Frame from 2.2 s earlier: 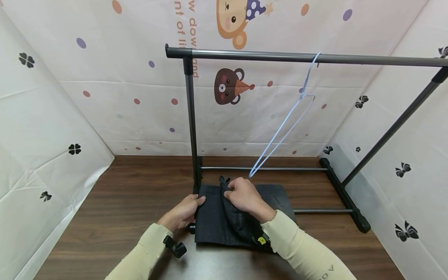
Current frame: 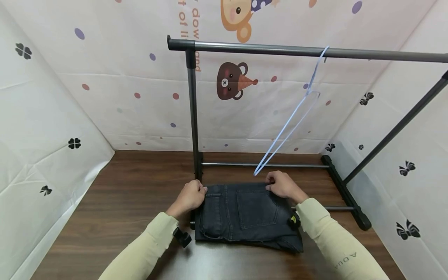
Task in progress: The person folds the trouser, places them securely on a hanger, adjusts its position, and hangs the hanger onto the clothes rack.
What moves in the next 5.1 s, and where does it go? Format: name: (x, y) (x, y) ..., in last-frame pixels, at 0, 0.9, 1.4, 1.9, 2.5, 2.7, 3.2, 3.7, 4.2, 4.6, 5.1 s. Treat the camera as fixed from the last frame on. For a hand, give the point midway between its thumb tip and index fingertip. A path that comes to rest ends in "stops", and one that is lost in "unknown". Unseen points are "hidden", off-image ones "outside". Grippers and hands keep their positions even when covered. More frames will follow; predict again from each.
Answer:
dark gray jeans: (247, 215) (248, 214) (246, 214) (246, 215) (247, 215) (247, 216) (249, 217) (254, 217) (256, 214) (261, 212) (277, 208)
left hand: (205, 192) (209, 223) (200, 222) (207, 220) (205, 210) (206, 210) (205, 205) (214, 213) (219, 208) (220, 205) (233, 199)
right hand: (268, 187) (290, 234) (297, 250) (295, 240) (288, 210) (287, 211) (287, 216) (288, 214) (287, 209) (294, 205) (310, 200)

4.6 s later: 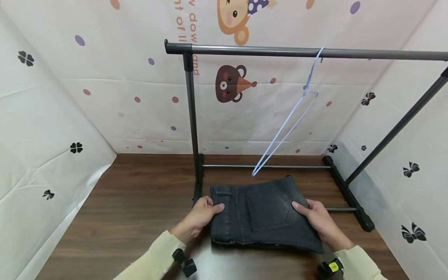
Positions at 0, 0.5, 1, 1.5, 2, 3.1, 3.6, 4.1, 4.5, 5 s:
dark gray jeans: (262, 215) (278, 210) (286, 214) (280, 219) (282, 220) (278, 226) stops
left hand: (220, 208) (233, 201) (241, 207) (237, 212) (235, 213) (216, 203) (190, 178) (185, 159) (184, 146) (186, 129)
right hand: (295, 207) (312, 202) (319, 206) (313, 212) (315, 212) (312, 219) (314, 219) (315, 218) (319, 215) (326, 207)

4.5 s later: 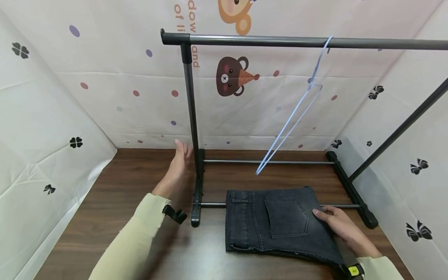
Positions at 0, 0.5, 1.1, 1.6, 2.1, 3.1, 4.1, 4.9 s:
light blue wire hanger: (298, 113) (298, 113) (298, 113) (298, 113) (298, 113) (298, 113) (298, 109) (308, 99)
left hand: (183, 141) (186, 124) (198, 119) (203, 125) stops
right hand: (321, 212) (329, 204) (328, 194) (331, 177) (327, 157) (330, 115) (311, 75) (315, 70)

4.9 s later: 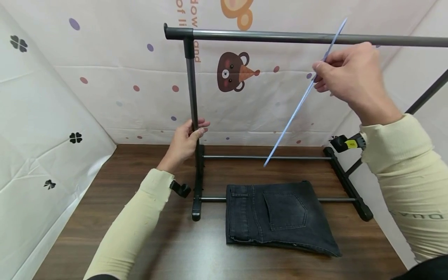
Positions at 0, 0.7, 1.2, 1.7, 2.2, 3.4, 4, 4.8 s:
light blue wire hanger: (308, 95) (310, 110) (312, 131) (312, 148) (311, 162) (298, 199) (296, 204) (293, 205)
left hand: (205, 123) (205, 125) (205, 125) (205, 125) (205, 125) (205, 125) (200, 122) (227, 199)
right hand: (316, 66) (322, 63) (321, 87) (320, 110) (318, 129) (305, 172) (303, 177) (303, 182)

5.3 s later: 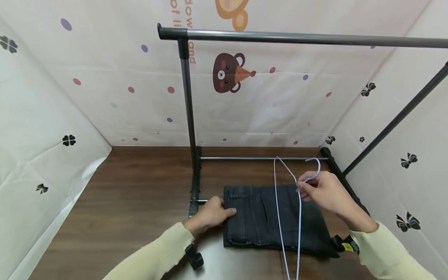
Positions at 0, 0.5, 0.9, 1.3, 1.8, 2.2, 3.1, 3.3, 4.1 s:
dark gray jeans: (275, 218) (275, 217) (273, 217) (270, 215) (266, 214) (262, 211) (250, 210) (252, 210) (259, 211)
light blue wire hanger: (289, 208) (290, 208) (289, 209) (286, 208) (283, 207) (278, 208) (264, 207) stops
left hand: (235, 213) (231, 205) (230, 202) (230, 199) (229, 196) (228, 191) (223, 184) (227, 184) (251, 187)
right hand: (302, 186) (303, 187) (302, 187) (300, 186) (296, 186) (292, 185) (281, 189) (280, 189) (278, 190)

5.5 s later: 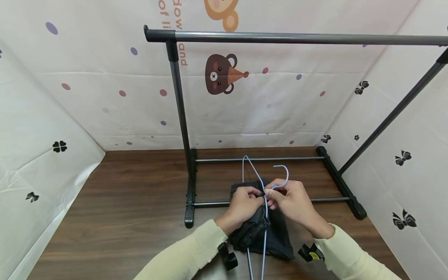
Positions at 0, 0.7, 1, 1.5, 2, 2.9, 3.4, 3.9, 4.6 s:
left hand: (267, 198) (267, 200) (268, 201) (265, 209) (262, 218) (243, 211) (246, 214) (245, 198) (247, 205)
right hand: (267, 193) (265, 195) (263, 196) (259, 198) (261, 200) (268, 205) (266, 206) (263, 206) (256, 204)

